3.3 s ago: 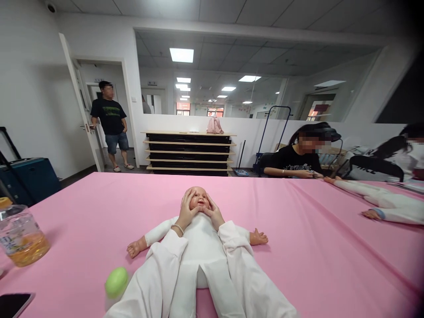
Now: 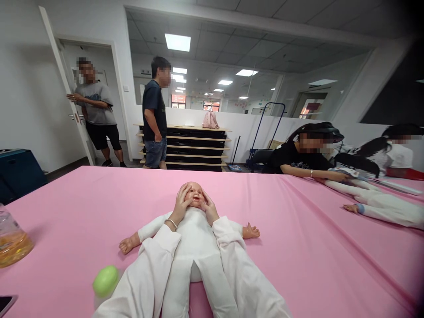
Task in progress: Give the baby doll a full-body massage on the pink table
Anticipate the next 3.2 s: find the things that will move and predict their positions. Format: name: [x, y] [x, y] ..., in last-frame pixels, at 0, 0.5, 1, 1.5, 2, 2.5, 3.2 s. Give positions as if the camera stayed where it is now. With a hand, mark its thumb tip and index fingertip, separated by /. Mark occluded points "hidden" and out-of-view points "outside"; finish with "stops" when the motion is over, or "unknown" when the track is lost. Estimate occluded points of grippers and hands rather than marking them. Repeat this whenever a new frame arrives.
baby doll in white bodysuit: [195, 234] [195, 234] [195, 235] [194, 237] [192, 244] stops
left hand: [192, 198]/[191, 186] [193, 199]/[192, 186] [190, 195]/[191, 186] [182, 198]/[182, 188] [167, 247]/[175, 236] [118, 271]/[85, 263] [212, 293]/[225, 270]
right hand: [200, 200]/[201, 189] [200, 199]/[201, 189] [202, 198]/[201, 189] [202, 199]/[200, 194] [214, 237]/[212, 236] [226, 246]/[211, 239] [209, 251]/[193, 248]

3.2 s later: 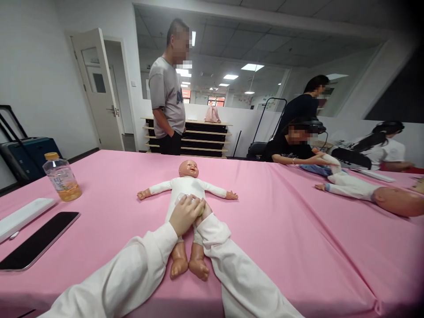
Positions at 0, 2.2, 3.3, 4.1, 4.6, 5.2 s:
left hand: [197, 209]/[205, 199] [195, 221]/[203, 207] [194, 194]/[200, 195] [192, 194]/[198, 195] [196, 201]/[199, 205] [190, 194]/[193, 198]

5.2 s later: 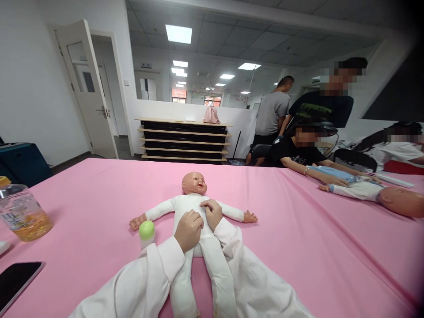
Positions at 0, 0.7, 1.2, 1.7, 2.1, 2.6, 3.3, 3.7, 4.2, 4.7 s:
left hand: [198, 223]/[202, 229] [197, 223]/[203, 226] [204, 233]/[215, 236] [198, 226]/[202, 233] [201, 231]/[213, 233] [195, 223]/[200, 228] [191, 218]/[197, 218] [202, 230]/[209, 232] [194, 214]/[196, 206] [185, 203]/[185, 195]
right hand: [207, 207]/[200, 207] [209, 205]/[202, 204] [201, 208]/[191, 205] [205, 210]/[197, 211] [203, 208]/[192, 203] [203, 212]/[193, 211] [208, 208]/[199, 205] [200, 210]/[190, 206] [211, 205]/[204, 199] [208, 208]/[205, 198]

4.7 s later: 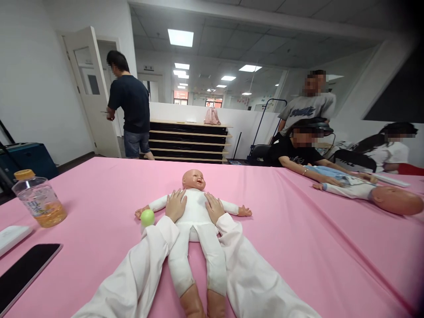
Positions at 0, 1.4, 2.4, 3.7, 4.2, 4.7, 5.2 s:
left hand: [186, 197]/[186, 190] [170, 201]/[172, 187] [172, 205]/[177, 196] [177, 240]/[182, 223] [181, 289]/[194, 282] [182, 313]/[195, 307] [186, 285]/[195, 266]
right hand: [207, 202]/[204, 194] [220, 207]/[217, 195] [214, 204]/[212, 199] [218, 235]/[213, 217] [213, 283]/[199, 276] [209, 302]/[196, 297] [203, 280]/[194, 262]

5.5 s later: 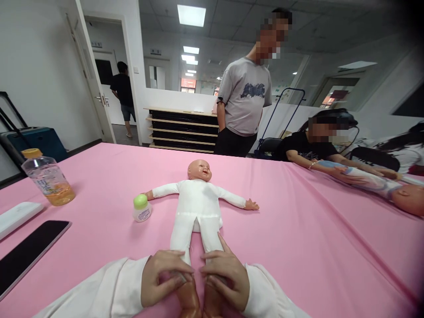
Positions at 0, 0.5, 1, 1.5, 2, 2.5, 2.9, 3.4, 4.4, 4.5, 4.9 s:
left hand: [183, 279]/[195, 273] [187, 269]/[197, 252] [168, 226]/[176, 231] [174, 191]/[177, 189] [170, 182]/[169, 180] [183, 171]/[176, 165] [185, 174]/[182, 171] [186, 173]/[183, 170] [183, 182]/[174, 170] [181, 188]/[173, 176] [174, 201]/[175, 194]
right hand: [210, 278]/[199, 272] [207, 265]/[198, 250] [226, 229]/[222, 228] [226, 195]/[221, 192] [238, 187]/[236, 184] unknown

